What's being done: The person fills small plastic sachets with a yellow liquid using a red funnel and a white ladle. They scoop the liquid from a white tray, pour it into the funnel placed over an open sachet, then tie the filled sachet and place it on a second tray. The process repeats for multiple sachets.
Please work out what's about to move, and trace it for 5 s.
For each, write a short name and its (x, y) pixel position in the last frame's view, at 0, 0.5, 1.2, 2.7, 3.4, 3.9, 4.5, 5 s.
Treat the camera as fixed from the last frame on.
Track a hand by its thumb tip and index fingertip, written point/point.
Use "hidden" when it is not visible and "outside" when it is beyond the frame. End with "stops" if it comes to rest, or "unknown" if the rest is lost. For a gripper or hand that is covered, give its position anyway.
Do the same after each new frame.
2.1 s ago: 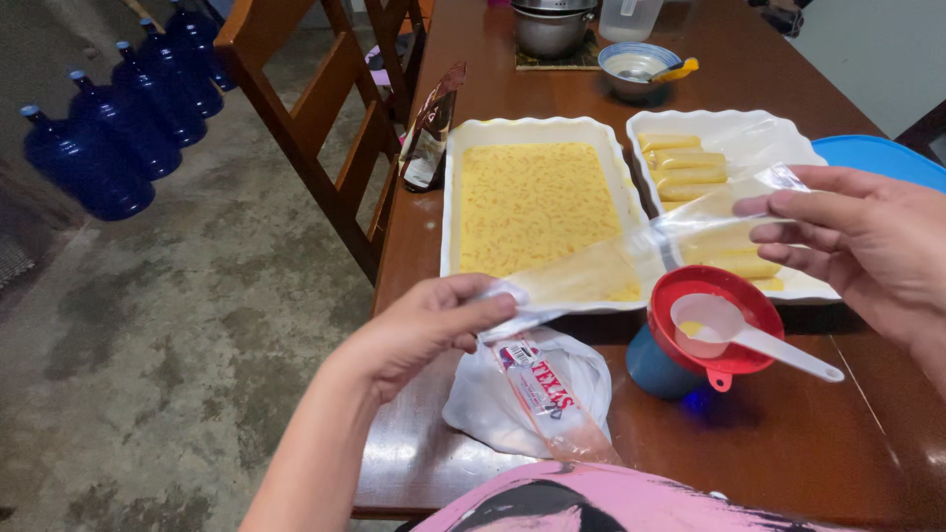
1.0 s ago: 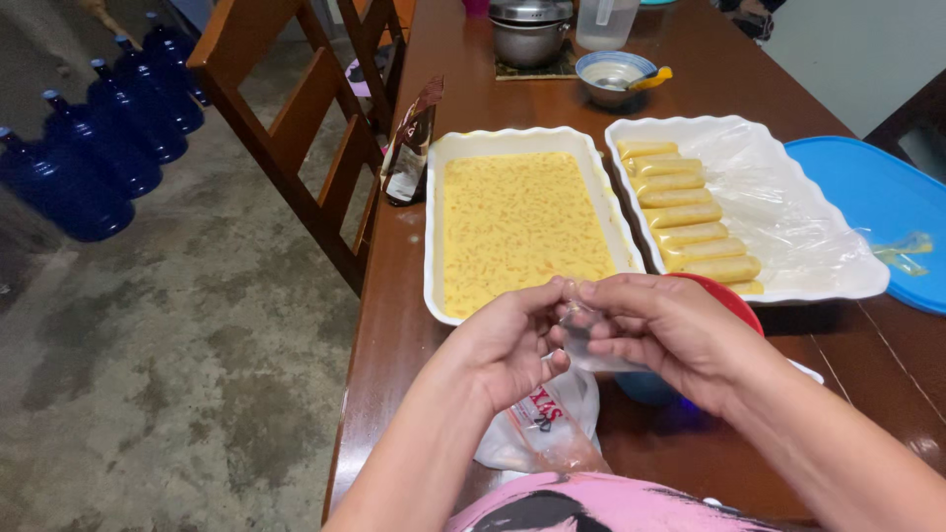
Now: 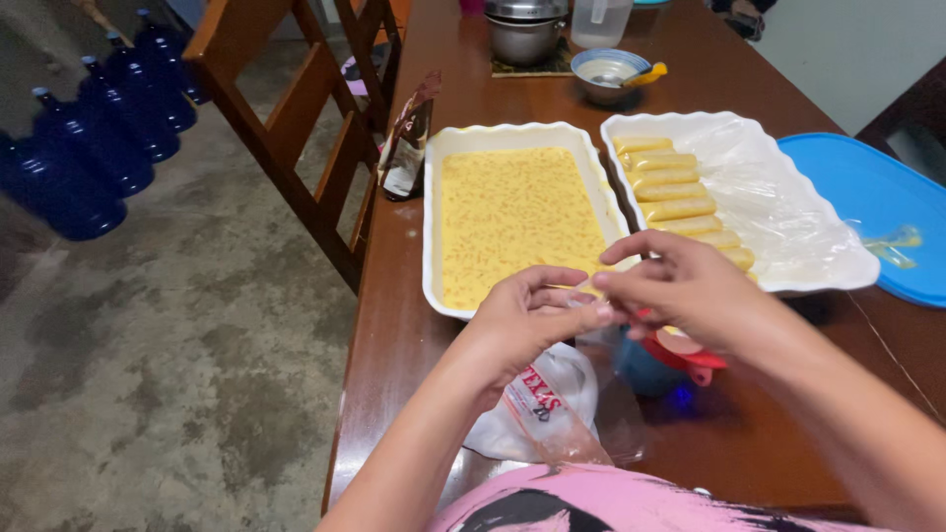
red plastic funnel: (680, 346) (692, 312) (657, 271) (558, 264) (578, 291) (555, 296) (546, 299) (544, 288)
white plastic ladle: (683, 341) (716, 318) (695, 272) hidden hidden (574, 227) (568, 220) (562, 214)
clear plastic sachet: (606, 347) (602, 375) (607, 378) (577, 379) (616, 406) hidden hidden hidden
left hand: (597, 314)/(584, 284) (575, 328)/(569, 302) (607, 343)/(595, 320) (543, 321)/(539, 310) (551, 349)/(562, 328) (532, 348)/(537, 330) (529, 352)/(529, 337) (529, 342)/(533, 328)
right hand: (619, 275)/(614, 273) (746, 296)/(742, 308) (710, 248)/(702, 264) (605, 244)/(609, 238) (582, 276)/(597, 270) (598, 232)/(603, 229) (576, 268)/(592, 276) (608, 226)/(604, 242)

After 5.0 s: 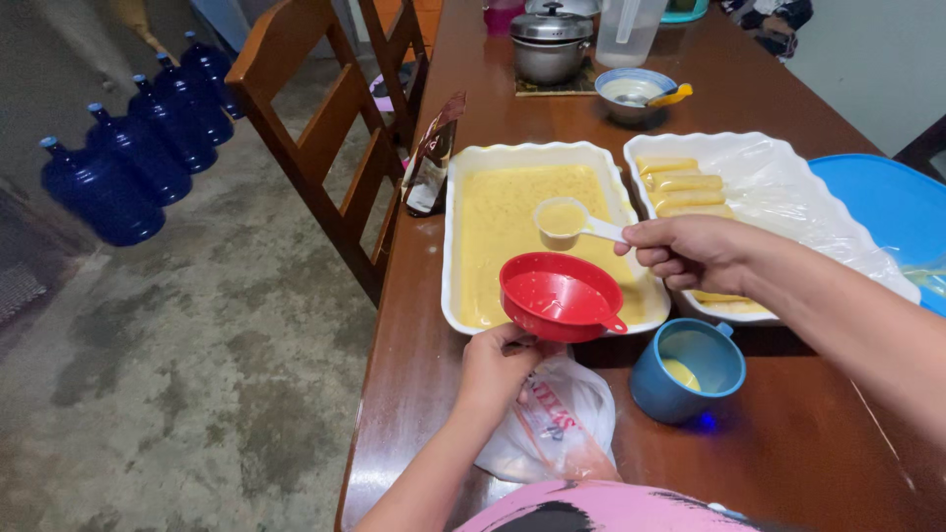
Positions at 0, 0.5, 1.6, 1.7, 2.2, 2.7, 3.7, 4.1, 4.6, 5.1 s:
red plastic funnel: (560, 297) (569, 267) (540, 171) (536, 172) (526, 169) (564, 175) outside (554, 11) (557, 120) (607, 166)
white plastic ladle: (579, 223) (611, 220) (615, 243) (611, 260) (623, 248) (673, 59) (619, 240) (609, 275) (631, 230) (693, 53)
clear plastic sachet: hidden (534, 371) (531, 314) (527, 318) (524, 316) (540, 320) (562, 191) (534, 205) (544, 302) (566, 310)
left hand: (545, 351)/(549, 336) (565, 313)/(554, 308) (544, 239)/(533, 222) (541, 239)/(527, 225) (538, 238)/(521, 227) (559, 244)/(543, 231) (584, 65)/(583, 51) (559, 76)/(552, 68) (559, 212)/(556, 201) (592, 240)/(582, 226)
right hand: (627, 235)/(622, 251) (682, 223)/(669, 246) (647, 252)/(659, 255) (645, 268)/(659, 271) (681, 255)/(672, 278) (767, 72)/(745, 99) unknown

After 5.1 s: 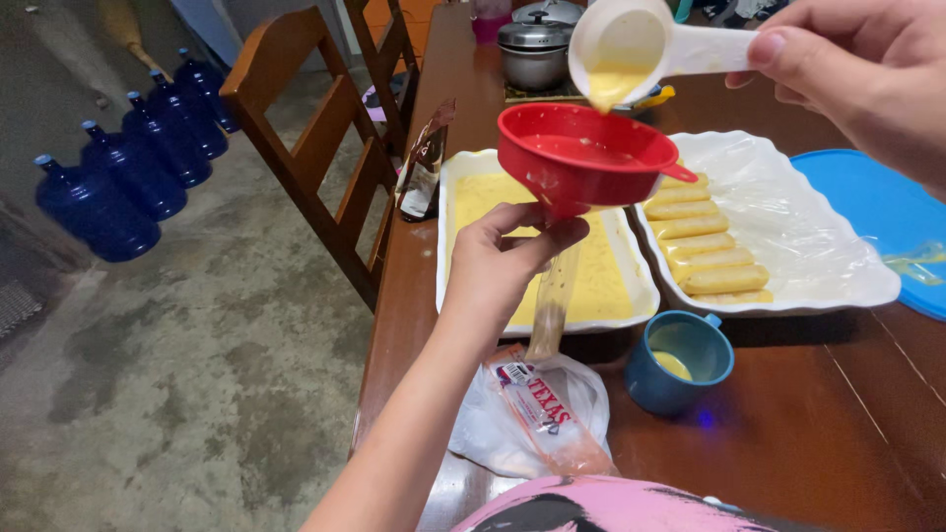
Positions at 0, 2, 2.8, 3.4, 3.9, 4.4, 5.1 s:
red plastic funnel: (585, 158) hidden (692, 283) (728, 305) stops
white plastic ladle: (658, 49) hidden (718, 285) (745, 311) stops
clear plastic sachet: (553, 300) (594, 221) (570, 216) (606, 228) (638, 193) (649, 150) (661, 75)
left hand: (575, 231)/(567, 219) (625, 108)/(619, 121) (594, 128)/(590, 124) (632, 139)/(585, 80) (662, 119)/(601, 48) (697, 41)/(638, 9) (680, 11)/(702, 40)

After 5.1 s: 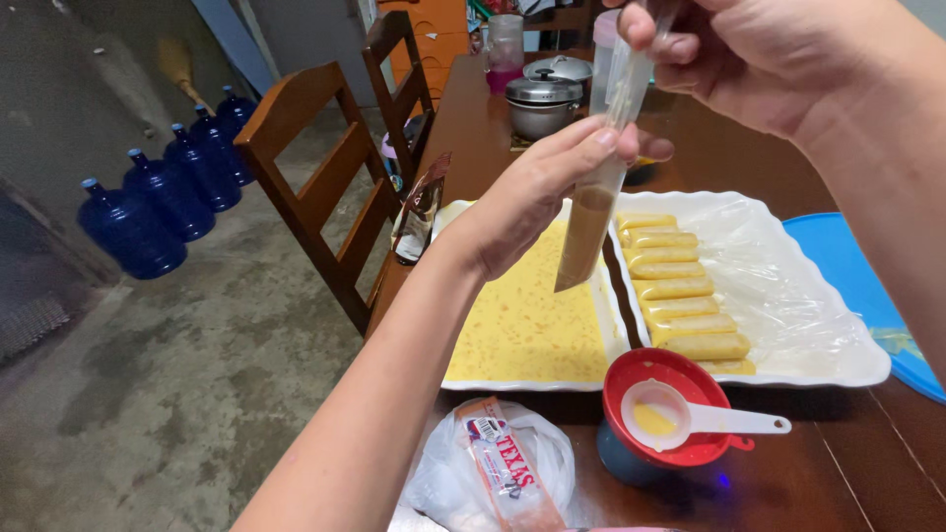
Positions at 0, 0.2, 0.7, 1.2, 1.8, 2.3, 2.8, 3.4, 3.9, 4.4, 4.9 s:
clear plastic sachet: (599, 185) (600, 192) (598, 205) (599, 232) (567, 238) (565, 239) (549, 292) (543, 295) (575, 287) stops
left hand: (611, 132)/(640, 153) (611, 137)/(640, 160) (619, 136)/(636, 186) (580, 148)/(584, 177) (529, 193)/(528, 206) (525, 177)/(542, 191) (589, 234)/(595, 247) (542, 217)/(559, 216) (595, 209)/(614, 216) (595, 210)/(609, 215) (602, 220)/(600, 207)

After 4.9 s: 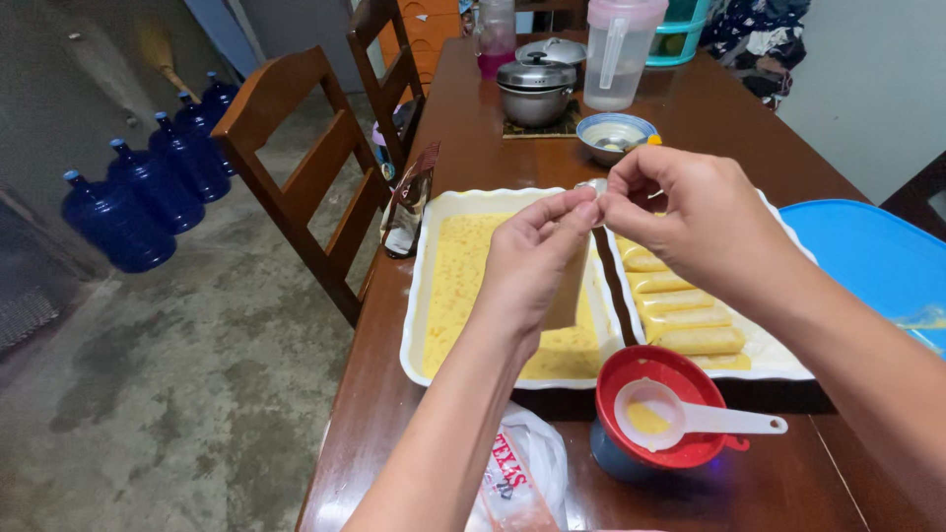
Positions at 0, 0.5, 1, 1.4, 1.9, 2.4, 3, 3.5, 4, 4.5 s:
clear plastic sachet: (569, 281) (601, 272) (580, 256) (620, 239) (603, 183) (624, 219) (650, 196) (657, 209) (634, 218) (634, 218)
left hand: (592, 210)/(590, 196) (584, 198)/(581, 198) (586, 176)/(604, 181) (592, 169)/(590, 184) (628, 175)/(619, 167) (642, 221)/(646, 224) (649, 234)/(627, 180) (609, 268)/(586, 247) (524, 301)/(518, 292) (495, 447)/(483, 444)
right hand: (601, 206)/(613, 203) (596, 202)/(598, 171) (600, 200)/(587, 181) (629, 138)/(606, 152) (621, 111)/(606, 130) (693, 31)/(675, 57) (727, 104)/(737, 59) (672, 209)/(671, 201) (653, 206)/(645, 192) (518, 463)/(510, 442)

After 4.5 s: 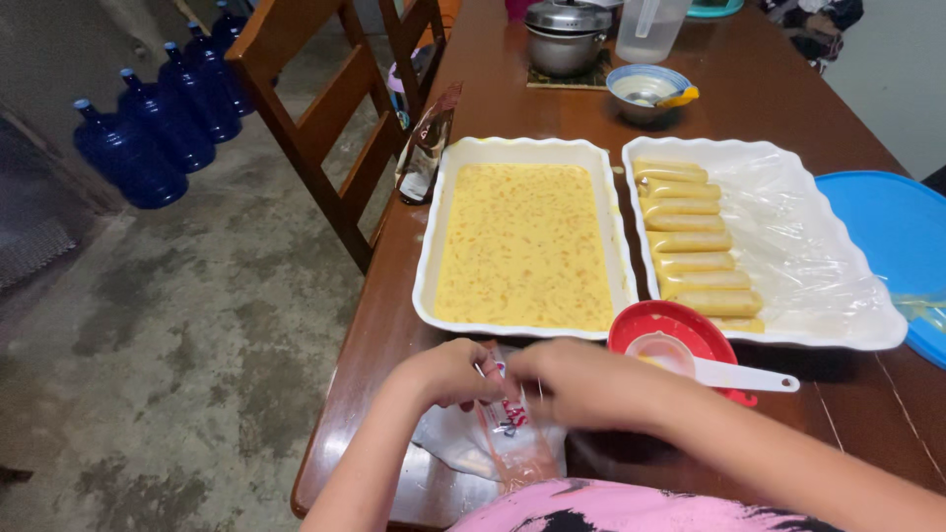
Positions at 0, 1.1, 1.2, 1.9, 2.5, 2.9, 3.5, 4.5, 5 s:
clear plastic sachet: hidden hidden hidden hidden hidden hidden (525, 330) (690, 233) (711, 247)
orange Texas sachet packet: (511, 417) (470, 421) (462, 422) (477, 416) (487, 396) (486, 387) (483, 383) (487, 458) (487, 458)
left hand: (499, 394)/(487, 390) (502, 355)/(500, 335) (494, 365)/(498, 330) (517, 378)/(515, 350) (513, 357)/(508, 344) (505, 342)/(510, 333) (529, 383)/(539, 365) (627, 273)/(637, 282) (540, 316)/(559, 289)
right hand: (521, 409)/(514, 388) (511, 387)/(496, 372) (513, 375)/(508, 360) (523, 364)/(519, 352) (543, 364)/(522, 350) (532, 374)/(523, 346) (538, 331)/(544, 334) (764, 96)/(759, 71) (905, 163)/(903, 141)

